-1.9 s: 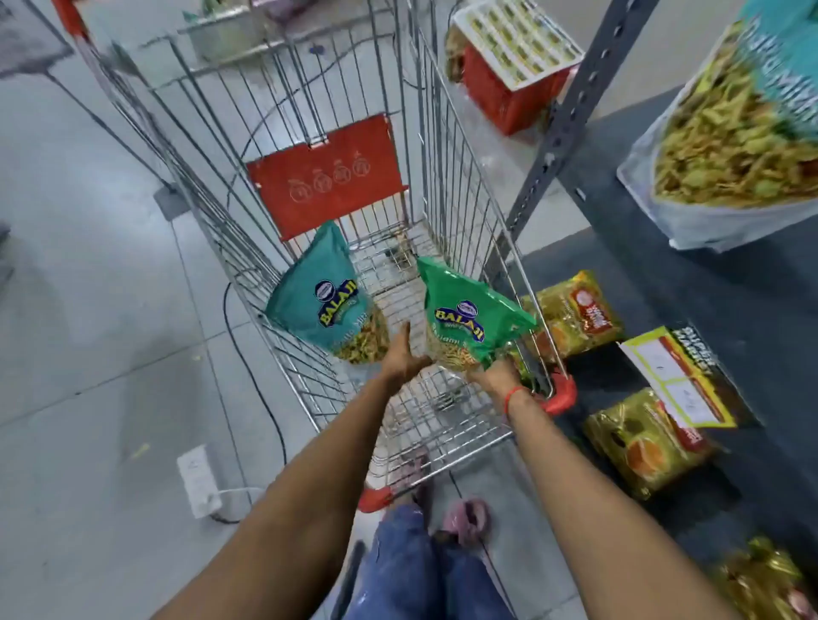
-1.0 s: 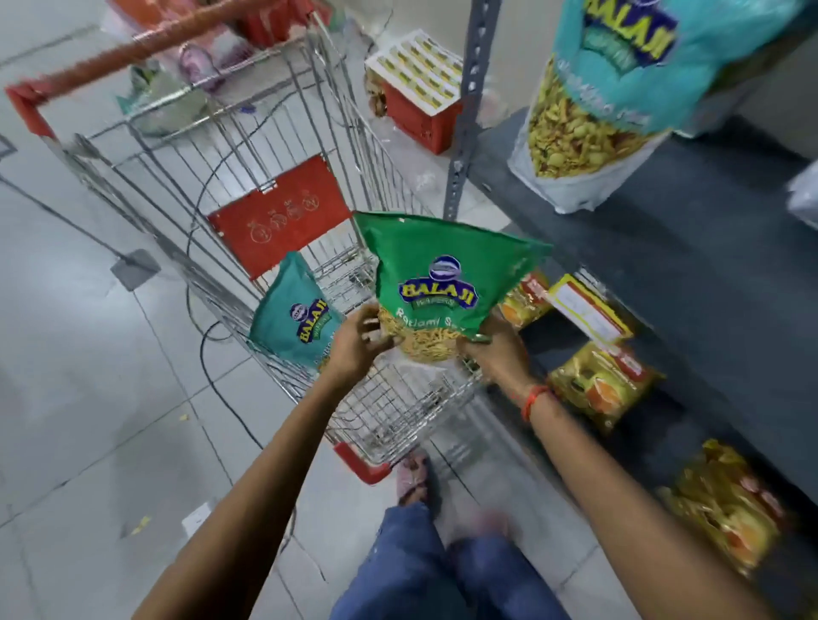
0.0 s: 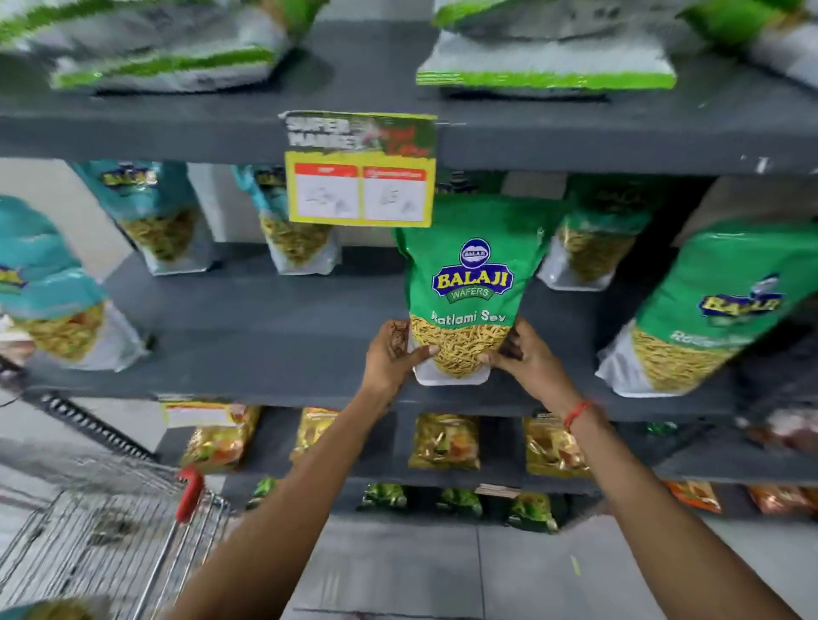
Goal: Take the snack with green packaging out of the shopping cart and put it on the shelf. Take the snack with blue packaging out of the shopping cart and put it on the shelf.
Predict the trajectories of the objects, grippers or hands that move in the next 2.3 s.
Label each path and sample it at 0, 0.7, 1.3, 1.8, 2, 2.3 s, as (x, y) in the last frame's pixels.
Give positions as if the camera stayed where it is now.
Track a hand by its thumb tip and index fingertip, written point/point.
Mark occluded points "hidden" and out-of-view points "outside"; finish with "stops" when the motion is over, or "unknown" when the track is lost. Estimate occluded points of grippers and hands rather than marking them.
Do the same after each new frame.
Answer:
green Balaji Ratlami Sev pouch: (469, 284) (471, 270) (426, 283) hidden hidden hidden
blue Balaji Khatta Mitha Mix pouch: (45, 611) (45, 611) (45, 611) (45, 611) outside outside
left hand: (433, 352)/(416, 335) (444, 332)/(421, 319) (287, 334)/(245, 291) (1, 540)/outside outside outside
right hand: (481, 358)/(492, 318) (479, 337)/(487, 306) (320, 311)/(355, 276) (15, 482)/(35, 443) (23, 579)/(32, 541) outside/(41, 601)

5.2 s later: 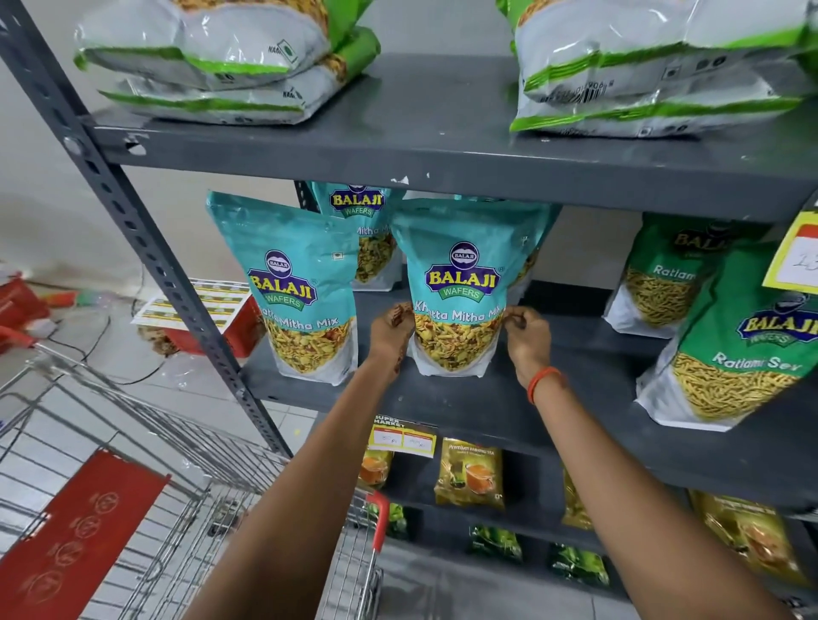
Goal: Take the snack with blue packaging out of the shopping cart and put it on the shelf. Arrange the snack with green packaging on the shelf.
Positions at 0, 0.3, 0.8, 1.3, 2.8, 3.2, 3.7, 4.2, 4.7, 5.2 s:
green Balaji Ratlami Sev pouch: (741, 345) (741, 345) (741, 345) (741, 345) (752, 356) (757, 356) (776, 363) stops
blue Balaji Khatta Mitha Mix pouch: (460, 284) (466, 288) (464, 289) (463, 307) (481, 318) stops
left hand: (411, 321)/(413, 314) (418, 340)/(431, 326) (434, 382)/(422, 345) (449, 390)/(406, 348) (707, 443)/(664, 400) (726, 442)/(653, 378) outside outside outside (754, 435)/(667, 372)
right hand: (512, 324)/(503, 314) (515, 322)/(511, 317) (472, 373)/(493, 341) (472, 388)/(501, 355) (753, 432)/(765, 406) (772, 432)/(787, 402) outside outside outside (765, 455)/(790, 410)

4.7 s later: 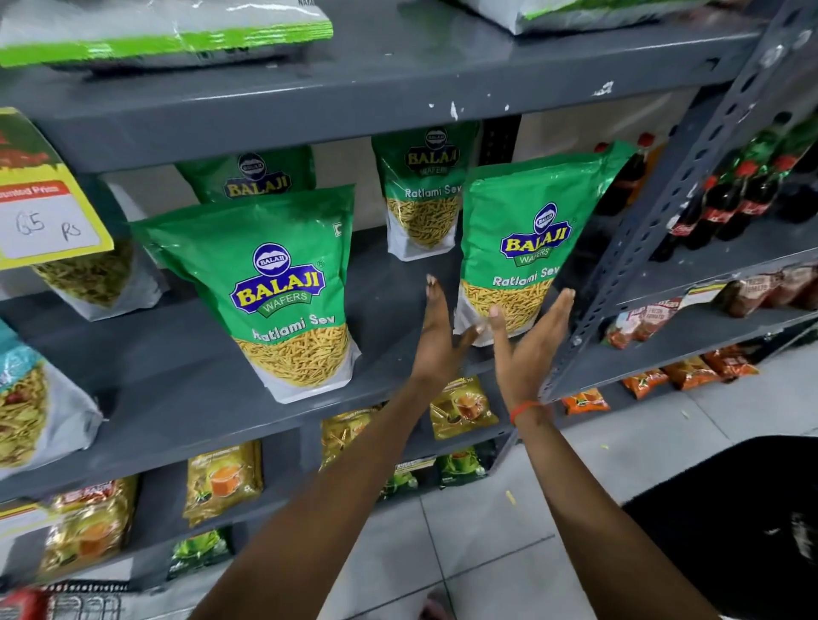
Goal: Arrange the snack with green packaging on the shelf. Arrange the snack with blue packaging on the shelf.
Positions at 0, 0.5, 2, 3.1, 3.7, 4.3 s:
blue Balaji Khatta Mitha Mix pouch: (32, 403) (32, 403) outside outside outside outside
left hand: (477, 322)/(432, 277) (291, 368)/(215, 339) outside outside outside outside
right hand: (493, 308)/(563, 290) (324, 377)/(355, 324) (5, 441)/(62, 372) (60, 379)/(62, 376) outside/(43, 404) outside

